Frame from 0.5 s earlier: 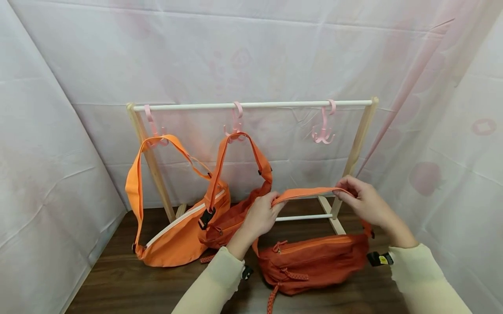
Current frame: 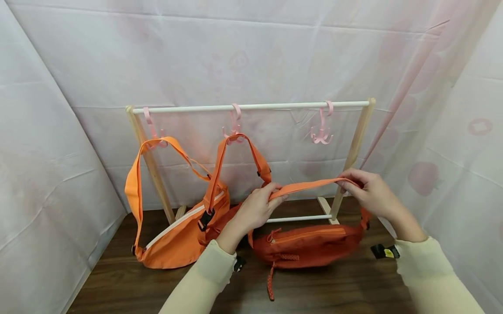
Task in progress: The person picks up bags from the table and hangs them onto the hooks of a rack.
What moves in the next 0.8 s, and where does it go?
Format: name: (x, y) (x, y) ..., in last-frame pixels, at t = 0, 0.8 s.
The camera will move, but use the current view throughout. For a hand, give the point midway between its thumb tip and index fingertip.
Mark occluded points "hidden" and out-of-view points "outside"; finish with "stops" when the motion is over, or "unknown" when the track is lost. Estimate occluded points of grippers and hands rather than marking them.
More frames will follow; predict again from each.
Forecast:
dark orange waist bag: (308, 245) (316, 216)
left hand: (286, 194) (284, 162)
right hand: (339, 185) (347, 152)

